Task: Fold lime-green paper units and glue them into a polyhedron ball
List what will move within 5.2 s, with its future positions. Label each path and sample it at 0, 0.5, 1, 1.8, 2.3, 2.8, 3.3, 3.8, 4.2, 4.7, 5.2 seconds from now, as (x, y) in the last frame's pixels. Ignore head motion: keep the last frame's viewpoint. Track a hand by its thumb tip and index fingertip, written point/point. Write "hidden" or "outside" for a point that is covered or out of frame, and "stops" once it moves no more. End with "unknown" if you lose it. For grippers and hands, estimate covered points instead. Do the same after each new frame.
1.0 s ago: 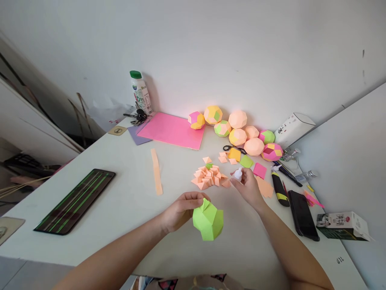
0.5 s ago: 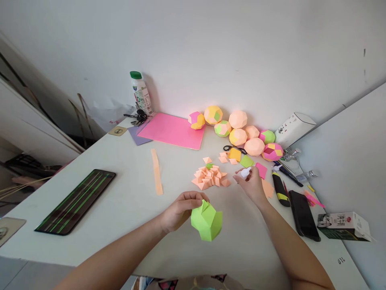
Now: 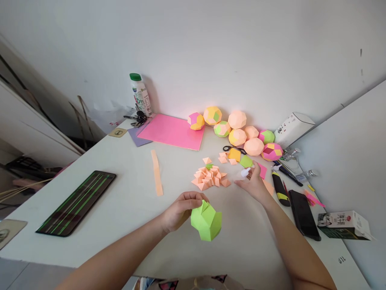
left hand: (202, 203)/(197, 210) (206, 210)/(204, 216) (207, 209)/(204, 216) (208, 210)/(204, 217) (208, 209)/(204, 217) (209, 211)/(205, 217) (208, 210)/(205, 217) (209, 211)/(206, 218) (207, 210)/(205, 217) (207, 208)/(205, 215) (212, 216)/(206, 222)
right hand: (236, 180)/(249, 163) (219, 204)/(212, 206) (216, 214)/(213, 205) (216, 213)/(211, 209) (217, 214)/(212, 213) (217, 215)/(210, 213) (218, 215)/(211, 213) (218, 216)/(211, 215) stops

